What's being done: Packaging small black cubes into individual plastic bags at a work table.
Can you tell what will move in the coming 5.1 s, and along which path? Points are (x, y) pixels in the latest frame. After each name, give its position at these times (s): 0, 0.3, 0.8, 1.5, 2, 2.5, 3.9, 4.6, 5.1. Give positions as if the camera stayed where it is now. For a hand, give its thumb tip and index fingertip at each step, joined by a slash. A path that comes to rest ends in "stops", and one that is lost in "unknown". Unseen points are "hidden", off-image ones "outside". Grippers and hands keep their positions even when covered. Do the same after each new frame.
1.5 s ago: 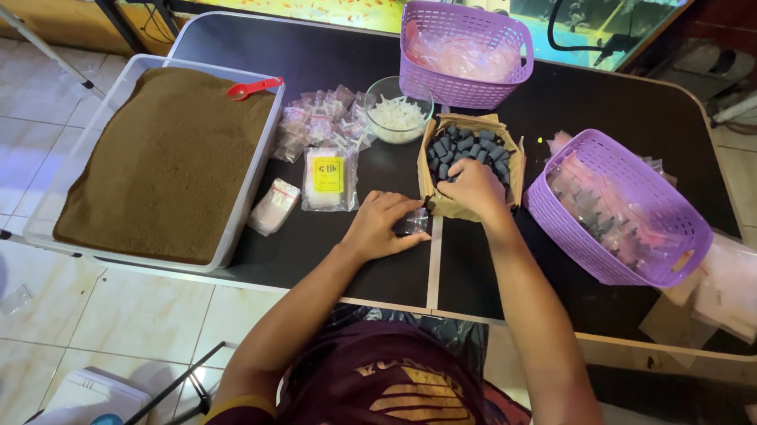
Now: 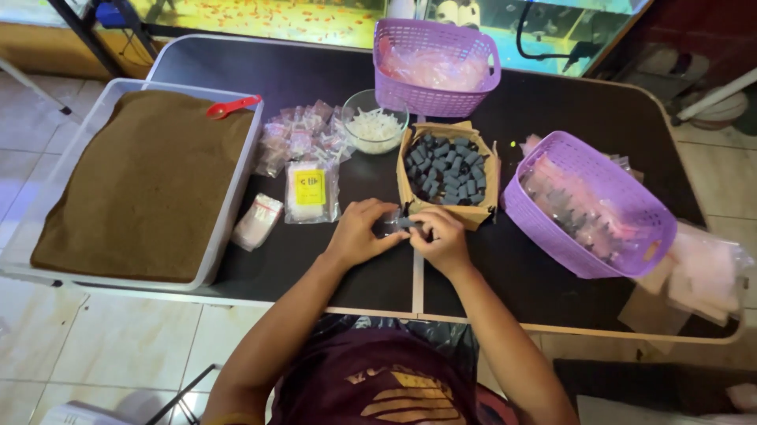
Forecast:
left hand: (406, 238)/(398, 210) (405, 238)/(401, 215) (404, 238)/(402, 216) (405, 236)/(402, 218) (405, 239)/(403, 225) (401, 229)/(402, 229) (395, 212)/(396, 213) (387, 208)/(387, 197) (404, 228)/(405, 219)

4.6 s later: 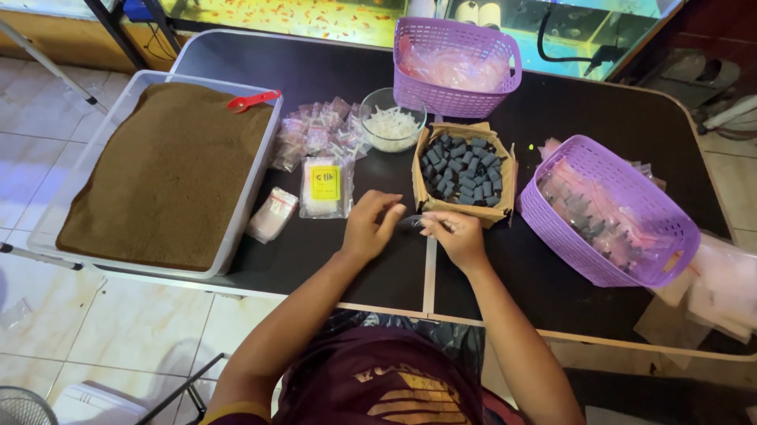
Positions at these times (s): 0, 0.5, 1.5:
left hand: (402, 207)/(402, 196) (417, 228)/(419, 219) (413, 220)/(417, 219)

